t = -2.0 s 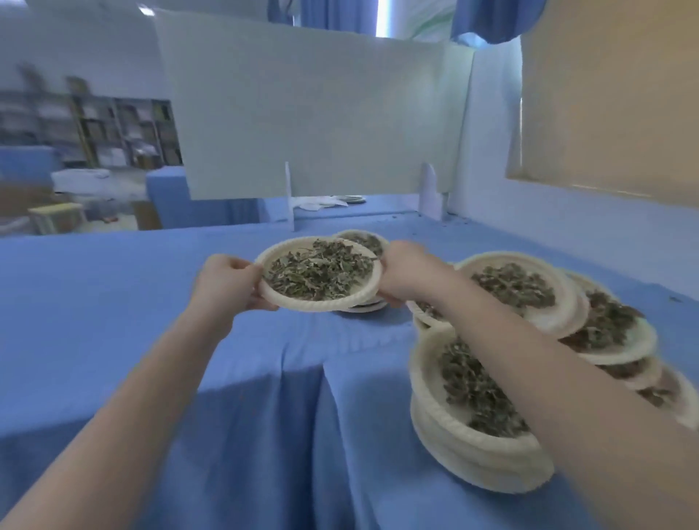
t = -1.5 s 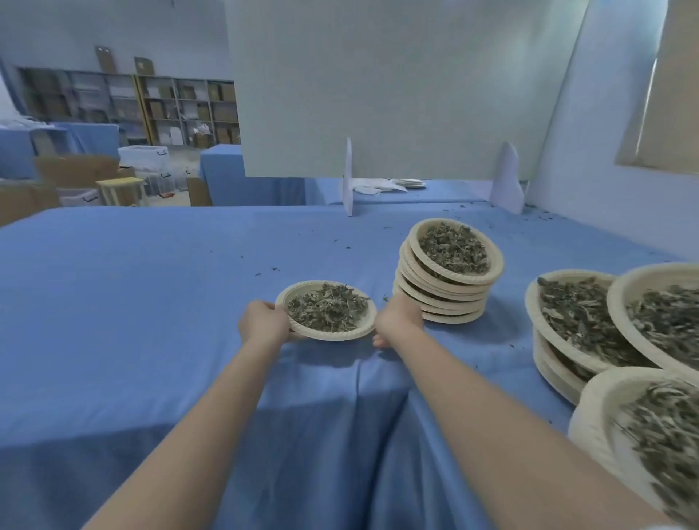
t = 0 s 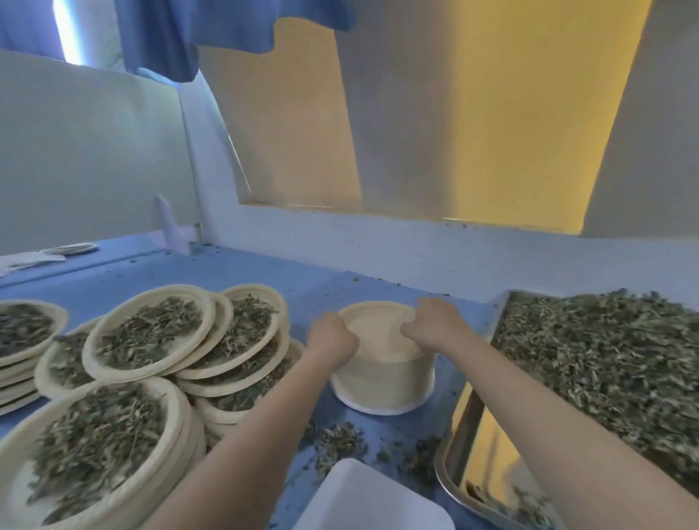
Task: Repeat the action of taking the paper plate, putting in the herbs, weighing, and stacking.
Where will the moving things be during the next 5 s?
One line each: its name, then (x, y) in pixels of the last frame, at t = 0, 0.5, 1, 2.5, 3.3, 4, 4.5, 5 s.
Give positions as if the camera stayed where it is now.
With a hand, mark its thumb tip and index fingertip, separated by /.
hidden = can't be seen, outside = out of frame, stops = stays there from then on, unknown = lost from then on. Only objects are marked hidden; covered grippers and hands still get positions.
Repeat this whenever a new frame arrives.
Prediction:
beige paper plate: (379, 331) (381, 315) (371, 343) (375, 491) stops
handful of dried herbs: hidden hidden hidden hidden (555, 414) (533, 382) (538, 382) (496, 352)
left hand: (344, 338)/(349, 335) (337, 320)/(345, 322) (294, 356)/(305, 346) (298, 498)/(271, 451) (550, 433)/(544, 380) (529, 413)/(526, 368) (534, 415)/(531, 372) (479, 396)/(492, 385)
right hand: (412, 328)/(416, 335) (429, 315)/(428, 320) (437, 347)/(446, 354) (396, 467)/(416, 423) (544, 432)/(548, 390) (538, 416)/(526, 365) (541, 410)/(526, 363) (492, 394)/(485, 365)

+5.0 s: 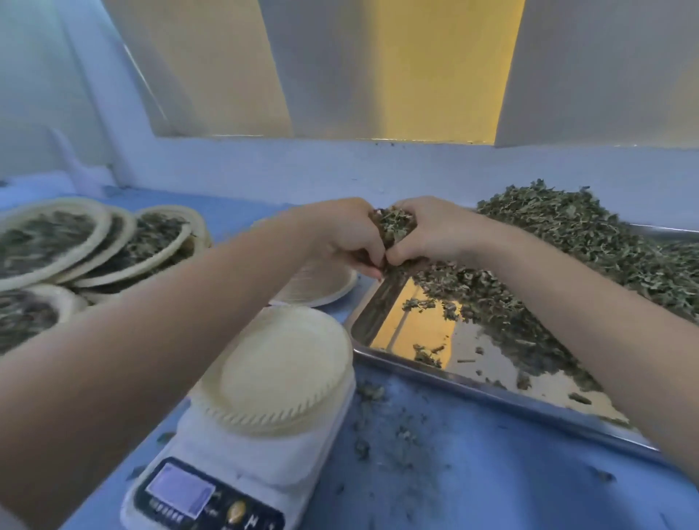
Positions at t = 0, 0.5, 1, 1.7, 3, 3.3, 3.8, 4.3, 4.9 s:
beige paper plate: (278, 366) (278, 366) (278, 366) (278, 366) (10, 259) outside outside outside outside
handful of dried herbs: (392, 226) (268, 346) (263, 364) (263, 364) outside outside outside outside outside
left hand: (376, 266)/(388, 256) (240, 343)/(267, 299) (251, 321)/(267, 290) (279, 315)/(295, 289) outside outside outside outside outside
right hand: (386, 261)/(381, 238) (256, 360)/(243, 307) (245, 325)/(237, 300) (278, 317)/(268, 298) (57, 308)/(68, 197) outside outside outside outside

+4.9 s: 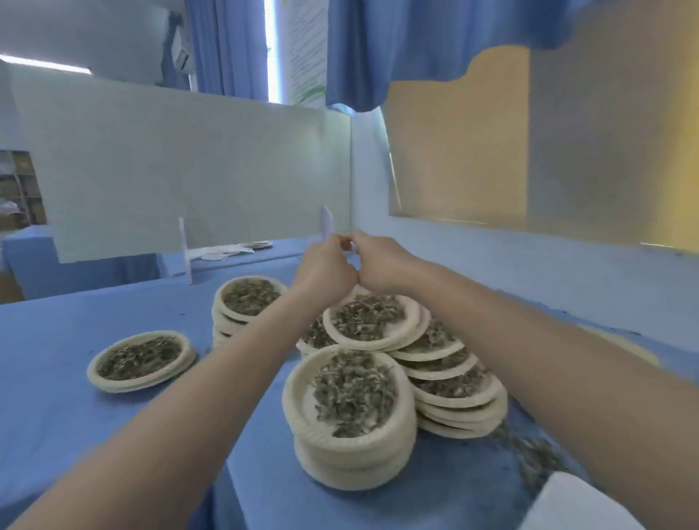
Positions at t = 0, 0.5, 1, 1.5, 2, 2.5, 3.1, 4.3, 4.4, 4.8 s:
beige paper plate: (623, 344) (590, 354) (599, 338) (618, 391) (597, 523) (599, 528) outside stops
left hand: (340, 263)/(346, 241) (542, 339)/(546, 348) (536, 325)/(549, 325) (537, 372)/(538, 369) (530, 508)/(521, 455) (550, 457)/(509, 399) (583, 476)/(546, 414) outside outside outside
right hand: (352, 267)/(343, 243) (628, 356)/(626, 363) (666, 350)/(664, 347) outside outside/(680, 498) (635, 490)/(637, 451) (615, 487)/(619, 444) outside outside outside

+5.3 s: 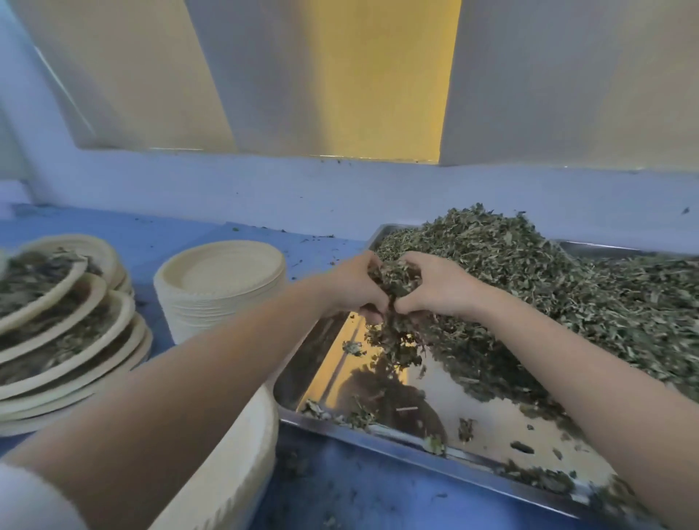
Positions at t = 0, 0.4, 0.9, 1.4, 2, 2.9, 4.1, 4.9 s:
handful of dried herbs: (395, 282) (279, 267) (194, 441) stops
pinch of dried herbs: hidden hidden hidden hidden hidden (132, 371) (165, 374) (128, 355)
left hand: (382, 313)/(387, 275) (250, 319)/(266, 274) (102, 406)/(137, 363) (129, 388)/(153, 382) (137, 370)/(163, 374) (111, 327)/(135, 325) (150, 304)/(190, 312) (137, 310)/(157, 329)
right hand: (397, 309)/(390, 277) (272, 313)/(268, 278) (135, 431)/(151, 345) (108, 426)/(111, 381) (138, 416)/(138, 376) (141, 360)/(109, 349) (152, 389)/(150, 352) (153, 363)/(112, 342)

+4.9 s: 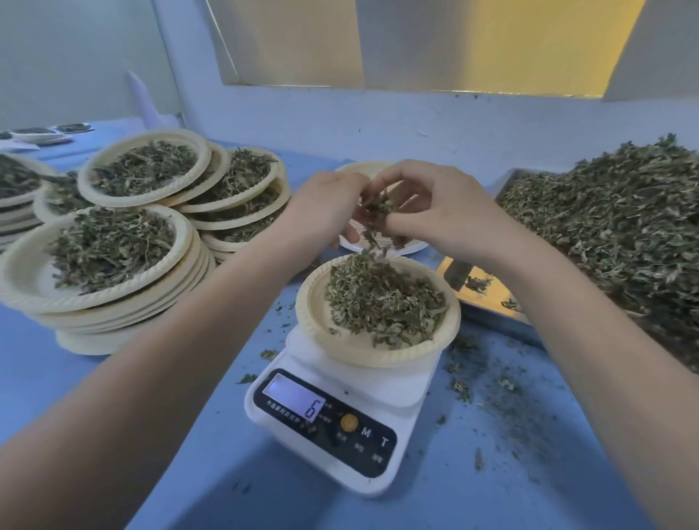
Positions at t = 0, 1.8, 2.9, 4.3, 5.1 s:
beige paper plate: (378, 308) (378, 308) (279, 194) outside hidden
handful of dried herbs: (382, 299) (382, 299) (281, 185) outside hidden
pinch of dried herbs: (376, 210) (509, 285) hidden hidden hidden
left hand: (365, 184)/(377, 203) (486, 233)/(497, 248) (184, 166)/(209, 150) outside (270, 88)/(279, 62)
right hand: (383, 224)/(364, 198) (512, 265)/(492, 238) (337, 232)/(327, 131) outside (284, 91)/(274, 66)

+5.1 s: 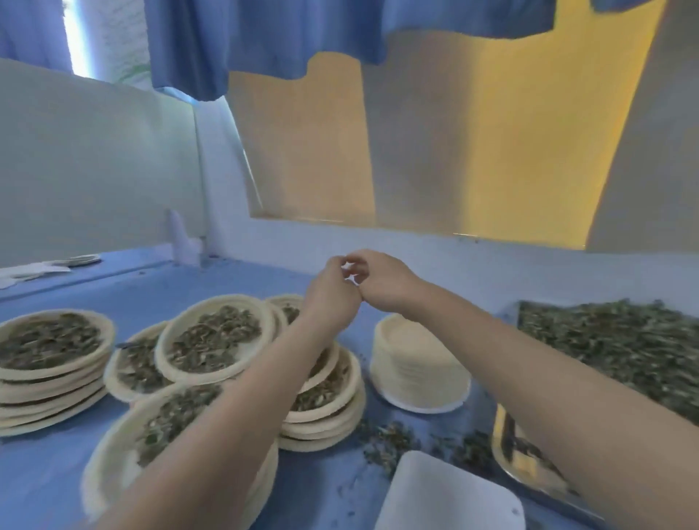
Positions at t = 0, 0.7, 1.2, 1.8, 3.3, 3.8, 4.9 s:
beige paper plate: (417, 341) (425, 338) (438, 324) (453, 492) outside stops
left hand: (342, 281)/(345, 257) (382, 337)/(374, 330) (382, 323)/(372, 313) (374, 483)/(373, 450) (386, 483)/(373, 456) (386, 498)/(362, 461) (527, 471)/(504, 428)
right hand: (356, 287)/(343, 262) (464, 343)/(464, 341) (477, 324)/(472, 323) (505, 472)/(514, 483) (461, 489)/(459, 429) outside/(432, 470) outside/(473, 431)

